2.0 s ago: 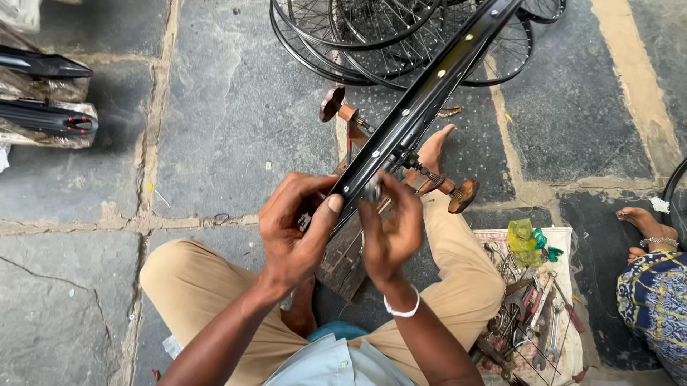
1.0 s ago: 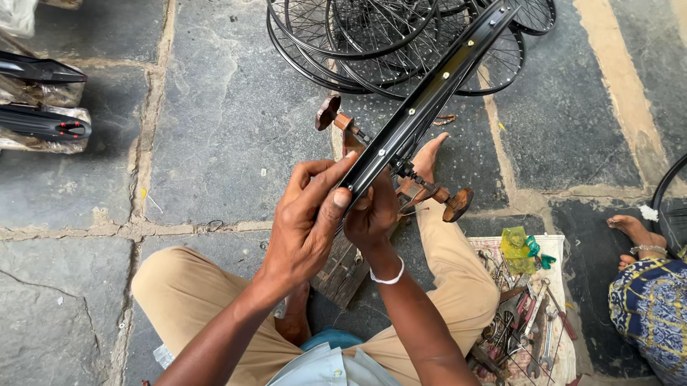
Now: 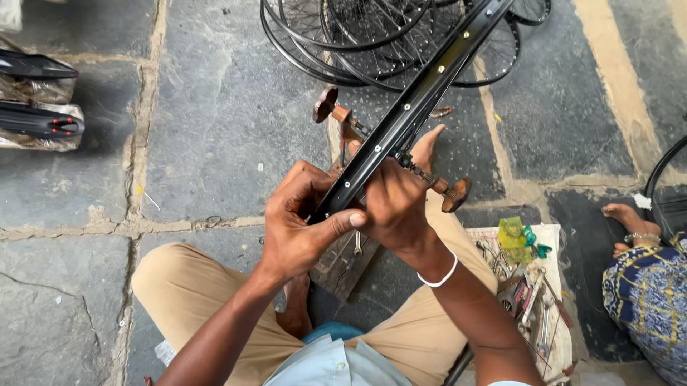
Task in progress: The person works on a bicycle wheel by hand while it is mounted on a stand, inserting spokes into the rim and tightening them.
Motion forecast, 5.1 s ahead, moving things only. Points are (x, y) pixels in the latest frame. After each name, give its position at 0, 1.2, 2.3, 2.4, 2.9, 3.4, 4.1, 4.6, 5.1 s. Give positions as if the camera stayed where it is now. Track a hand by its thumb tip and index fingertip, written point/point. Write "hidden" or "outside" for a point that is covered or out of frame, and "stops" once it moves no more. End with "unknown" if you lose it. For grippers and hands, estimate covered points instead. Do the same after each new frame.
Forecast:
black spoked bicycle wheel: (412, 110) (412, 114) (410, 116) (410, 113) (414, 117) (413, 116) (373, 170) (365, 178) (365, 176)
small round metal spoke key: hidden (374, 209) hidden hidden hidden hidden (387, 247) hidden hidden
left hand: (361, 220)/(343, 196) (335, 189)/(339, 175) (346, 197)/(340, 194) (344, 193)/(342, 191) (348, 199)/(339, 180) (347, 196)/(344, 195) (259, 236)/(267, 234) (295, 268)/(293, 252) (321, 264)/(316, 255)
right hand: (342, 187)/(359, 147) (353, 192)/(379, 172) (354, 171)/(343, 175) (371, 175)/(352, 167) (385, 170)/(373, 168) (372, 181)/(351, 160) (386, 240)/(382, 251) (341, 233)/(358, 250) (343, 237)/(358, 256)

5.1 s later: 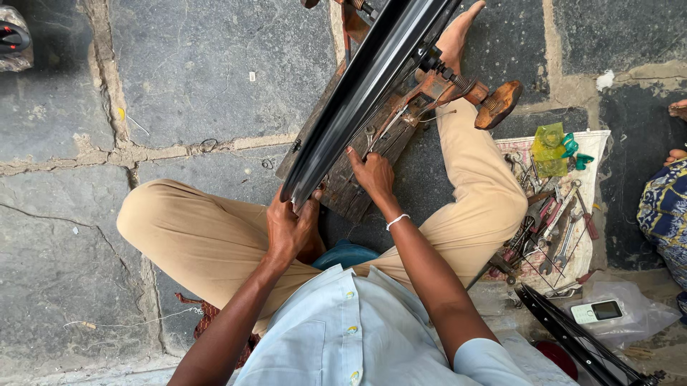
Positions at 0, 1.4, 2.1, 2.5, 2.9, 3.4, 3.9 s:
black spoked bicycle wheel: (368, 81) (363, 80) (399, 46) outside (417, 8) outside outside
small round metal spoke key: hidden hidden (362, 174) (362, 148) hidden hidden hidden
left hand: (318, 194)/(312, 183) (319, 190)/(317, 186) (323, 195)/(299, 138) (334, 188)/(303, 121) (338, 198)/(324, 115) (343, 179)/(306, 107) (338, 181)/(314, 113)
right hand: (348, 152)/(366, 172) (348, 150)/(367, 169) (321, 170)/(330, 137) (318, 153)/(313, 105) (332, 163)/(354, 134) (319, 150)/(359, 133) (345, 134)/(332, 80)

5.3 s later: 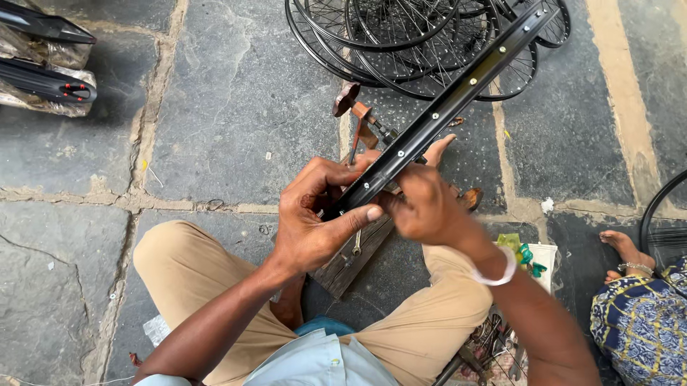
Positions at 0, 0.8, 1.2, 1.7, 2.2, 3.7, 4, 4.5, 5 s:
black spoked bicycle wheel: (438, 115) (442, 127) (375, 166) (368, 173) (371, 172) (376, 167) (385, 167) (426, 131) (435, 131)
small round metal spoke key: hidden hidden (382, 238) hidden hidden (361, 233) (334, 246) (383, 205) (381, 211)
left hand: (380, 216)/(364, 179) (398, 202)/(376, 134) (273, 221)/(286, 226) (313, 258)/(309, 247) (322, 253)/(314, 246) (314, 256)/(306, 237) (323, 259)/(317, 230) (364, 229)/(352, 185) (367, 232)/(353, 188)
right hand: (374, 189)/(361, 166) (399, 178)/(402, 165) (382, 237)/(378, 243) (344, 228)/(357, 249) (342, 230)/(357, 251) (351, 237)/(364, 236) (331, 250)/(341, 232) (358, 209)/(357, 174) (353, 206)/(359, 176)

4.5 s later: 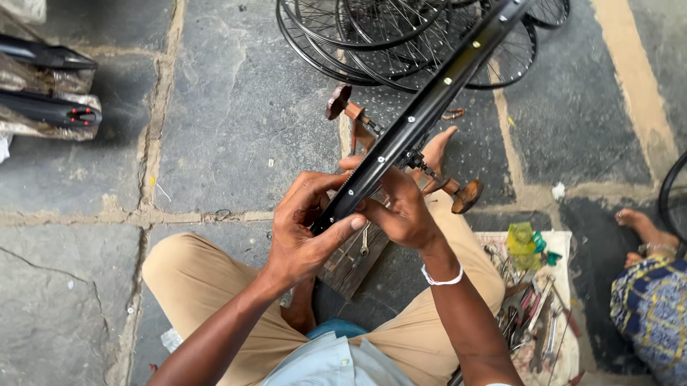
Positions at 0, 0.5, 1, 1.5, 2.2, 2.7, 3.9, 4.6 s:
black spoked bicycle wheel: (419, 116) (428, 115) (421, 118) (420, 123) (426, 116) (433, 115) (376, 171) (387, 165)
small round metal spoke key: (381, 196) (379, 202) hidden hidden hidden (408, 158) hidden hidden
left hand: (361, 222)/(347, 178) (364, 225)/(347, 181) (365, 220)/(352, 175) (366, 223)/(352, 169) (374, 208)/(350, 165) (399, 190)/(379, 118) (332, 249)/(325, 241) (314, 241)/(308, 224)
right hand: (355, 201)/(351, 166) (350, 199)/(354, 168) (373, 190)/(380, 168) (357, 208)/(369, 189) (354, 198)/(380, 175) (407, 172)/(411, 162) (352, 224)/(369, 244) (353, 227)/(370, 246)

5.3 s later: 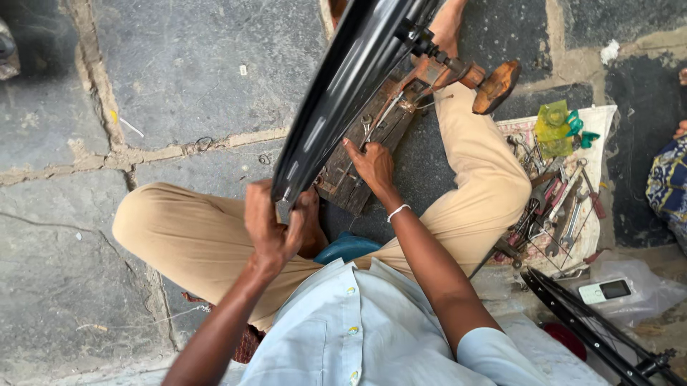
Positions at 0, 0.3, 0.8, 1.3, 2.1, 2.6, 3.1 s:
black spoked bicycle wheel: (352, 75) (356, 75) (358, 60) outside outside outside outside
small round metal spoke key: hidden hidden (312, 190) (324, 181) (357, 155) (358, 145) (359, 135)
left hand: (308, 202)/(296, 189) (315, 183)/(310, 175) (306, 210)/(269, 163) (322, 174)/(278, 136) (335, 184)/(296, 125) (332, 189)/(290, 115) (326, 181)/(286, 135)
right hand: (344, 144)/(367, 163) (345, 144)/(368, 163) (316, 197)/(315, 176) (309, 163)/(288, 123) (310, 139)/(327, 112) (340, 142)/(322, 106) (348, 160)/(360, 126)

